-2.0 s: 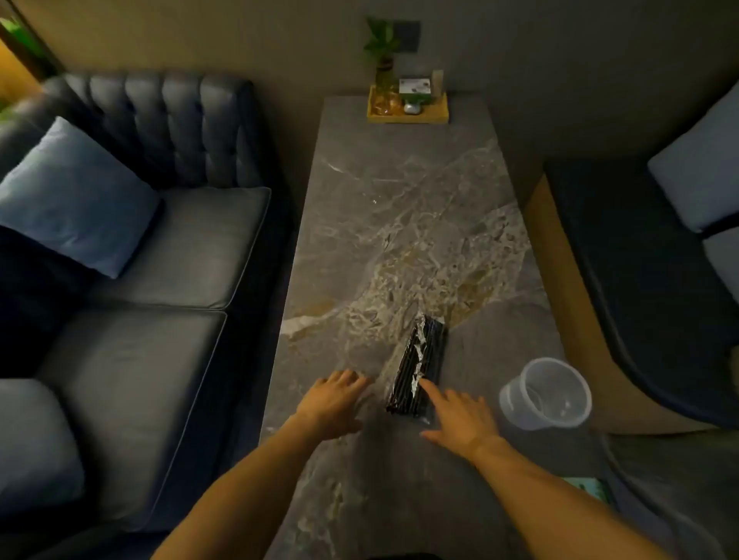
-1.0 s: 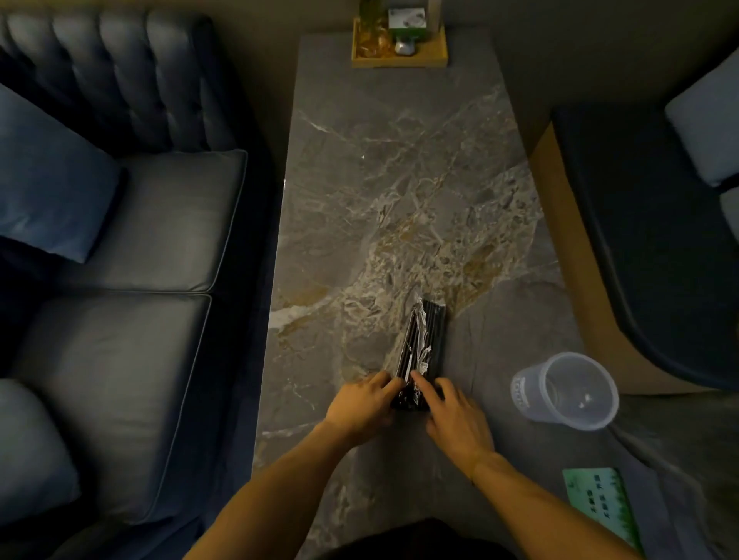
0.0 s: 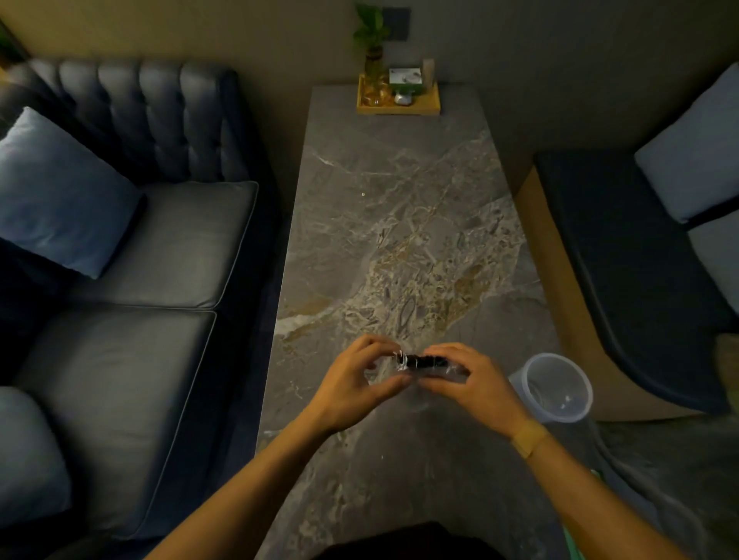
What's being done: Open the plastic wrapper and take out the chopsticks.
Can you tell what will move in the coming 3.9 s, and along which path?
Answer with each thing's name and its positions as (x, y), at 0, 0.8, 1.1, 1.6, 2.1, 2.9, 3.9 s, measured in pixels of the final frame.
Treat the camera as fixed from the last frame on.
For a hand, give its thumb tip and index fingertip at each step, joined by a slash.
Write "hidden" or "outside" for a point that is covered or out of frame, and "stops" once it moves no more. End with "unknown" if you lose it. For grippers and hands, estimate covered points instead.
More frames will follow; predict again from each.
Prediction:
bundle of black chopsticks: (423, 361) (409, 471) (407, 486) (407, 488) (402, 475) (399, 481) (402, 473)
clear plastic wrapper: (423, 364) (409, 467) (407, 481) (407, 483) (402, 455) (397, 451) (413, 447)
left hand: (407, 377)/(405, 353) (390, 421)/(401, 396) (396, 447)/(394, 414) (394, 457)/(407, 423) (385, 397)/(388, 371) (364, 434)/(373, 410) (378, 404)/(375, 397)
right hand: (421, 383)/(418, 357) (406, 434)/(412, 403) (401, 460)/(421, 416) (398, 477)/(425, 411) (398, 475)/(426, 410) (369, 432)/(402, 405) (436, 415)/(439, 407)

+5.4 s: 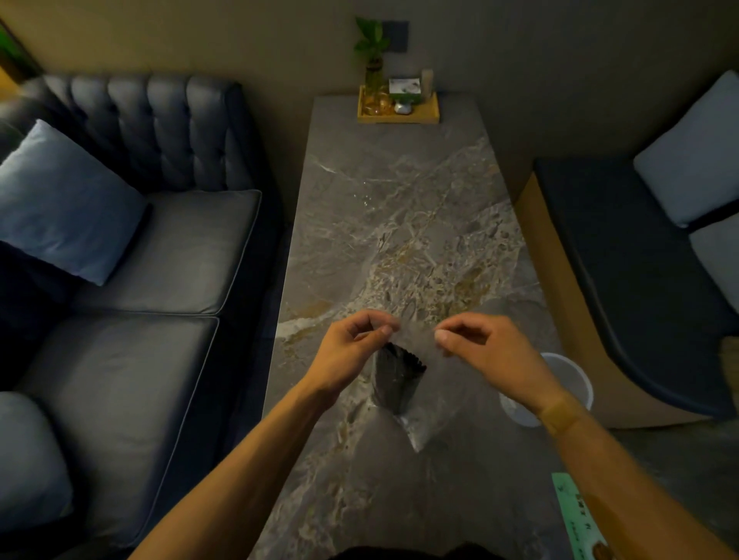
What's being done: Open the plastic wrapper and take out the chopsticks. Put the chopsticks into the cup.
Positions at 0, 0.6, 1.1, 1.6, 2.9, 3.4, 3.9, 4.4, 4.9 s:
bundle of black chopsticks: (398, 376) (396, 386) (412, 354) (402, 344) (406, 350) (431, 348) (439, 363) (451, 353) (487, 362)
clear plastic wrapper: (413, 387) (404, 395) (409, 365) (392, 347) (402, 340) (459, 344) (499, 365) (519, 360) (538, 359)
left hand: (390, 330)/(401, 327) (427, 347)/(414, 329) (398, 326)/(399, 320) (382, 321)/(388, 303) (338, 368)/(343, 366) (364, 343)/(367, 342) (398, 345)/(413, 341) (449, 321)/(467, 320) (499, 304)/(515, 298)
right hand: (438, 338)/(434, 335) (410, 332)/(418, 334) (436, 311)/(450, 318) (451, 327)/(451, 303) (456, 290)/(450, 280) (566, 319)/(557, 292) (609, 356)/(595, 331) (611, 367)/(600, 345) (607, 373)/(597, 354)

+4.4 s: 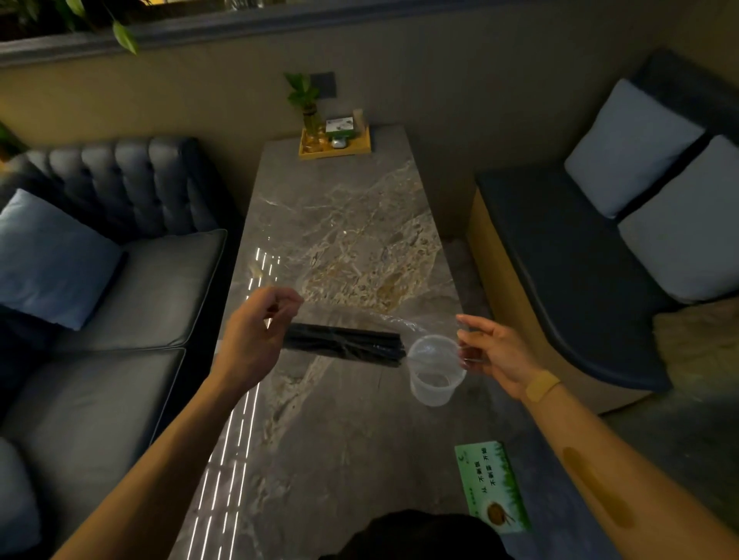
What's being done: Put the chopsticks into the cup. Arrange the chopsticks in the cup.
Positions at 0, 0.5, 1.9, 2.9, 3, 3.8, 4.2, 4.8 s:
bundle of black chopsticks: (343, 343) (375, 347) (434, 363) stops
clear plastic wrapper: (367, 335) (382, 332) (372, 268) (269, 449) (268, 460) (269, 476) (271, 466) (278, 456)
left hand: (293, 306)/(301, 302) (318, 285)/(326, 279) (330, 183)/(335, 168) (196, 427)/(192, 422) (202, 437)/(198, 434) (252, 504)/(250, 443) (244, 498)/(249, 433) (350, 413)/(351, 387)
right hand: (458, 335)/(454, 318) (462, 342)/(458, 327) (457, 317)/(451, 302) (338, 398)/(340, 400) (340, 407)/(339, 409) (305, 493)/(307, 439) (311, 487)/(314, 435) (445, 453)/(457, 445)

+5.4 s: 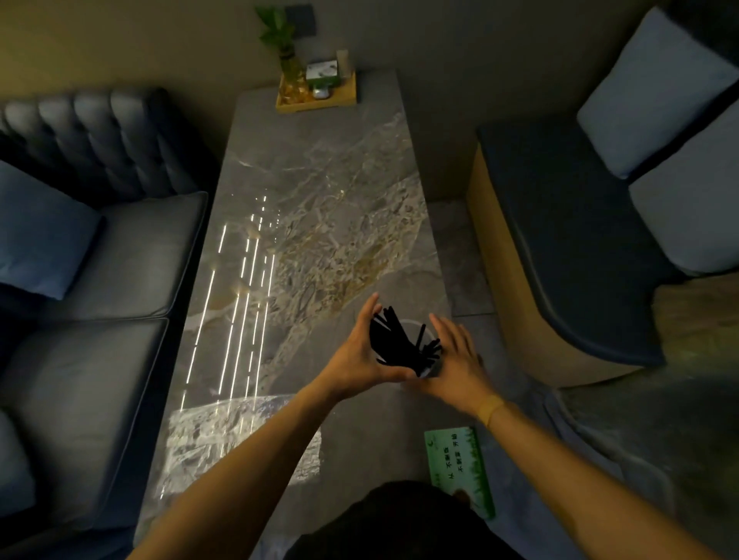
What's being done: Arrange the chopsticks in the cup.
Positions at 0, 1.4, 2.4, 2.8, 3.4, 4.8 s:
bundle of black chopsticks: (400, 345) (408, 342) (412, 358) (409, 357) (402, 350) (397, 346)
left hand: (416, 377)/(382, 293) (425, 331)/(420, 323) (410, 331)/(403, 330) (399, 328)/(394, 328) (403, 336)/(392, 317) (216, 452)/(220, 427)
right hand: (400, 379)/(434, 314) (397, 352)/(400, 314) (389, 374)/(407, 324) (387, 378)/(405, 325) (391, 368)/(405, 322) (337, 429)/(346, 414)

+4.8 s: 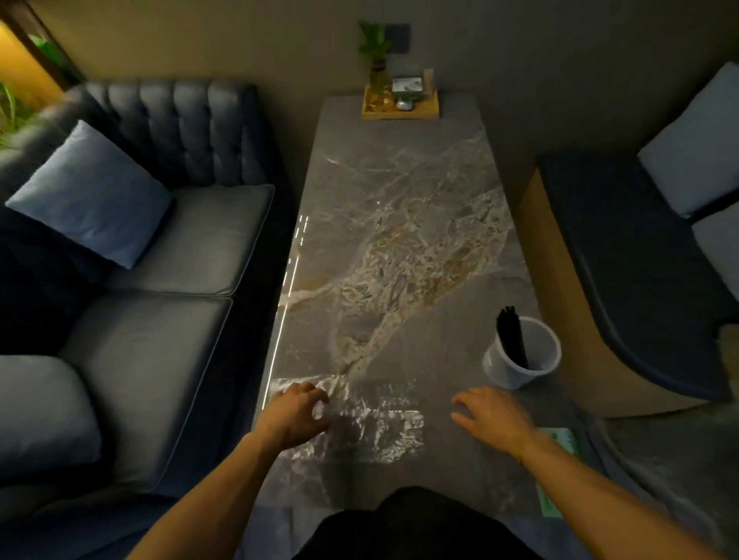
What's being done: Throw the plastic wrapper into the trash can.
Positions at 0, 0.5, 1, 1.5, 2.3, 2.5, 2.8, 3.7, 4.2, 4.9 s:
clear plastic wrapper: (349, 423) (344, 418) (344, 419) (361, 414) (547, 506) outside outside outside outside outside
left hand: (331, 418)/(328, 397) (295, 412)/(296, 364) (293, 407)/(297, 375) (323, 394)/(322, 394) (490, 486)/(493, 490) (571, 545)/(568, 548) outside outside outside outside
right hand: (452, 410)/(454, 399) (395, 413)/(398, 361) (390, 409)/(395, 389) (400, 393)/(403, 385) outside/(572, 552) outside outside outside outside unknown

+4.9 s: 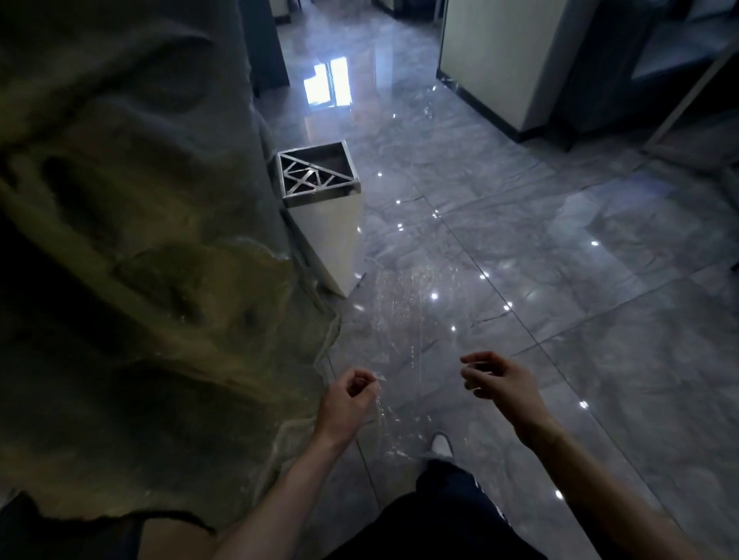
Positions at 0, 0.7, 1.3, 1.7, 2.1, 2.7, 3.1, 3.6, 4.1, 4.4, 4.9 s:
clear plastic wrapper: (418, 364) (480, 251) (448, 183) (427, 152) (428, 129) (443, 87) (421, 76) (380, 61) (339, 69) (326, 74) (332, 94)
left hand: (378, 383)/(377, 380) (439, 273)/(442, 267) (415, 199)/(415, 196) (397, 164)/(398, 159) (401, 141)/(401, 137) (420, 97)/(419, 98) (400, 89)/(401, 87) (365, 82)/(366, 79) (335, 88)/(335, 84) (330, 93)/(329, 87) (341, 112)/(340, 106)
right hand: (466, 366)/(463, 359) (520, 257)/(518, 249) (481, 186)/(480, 180) (456, 155)/(455, 151) (453, 132)/(453, 128) (467, 87)/(465, 85) (444, 72)/(443, 69) (400, 55)/(398, 54) (357, 62)/(354, 62) (336, 67)/(334, 67) (327, 85)/(326, 85)

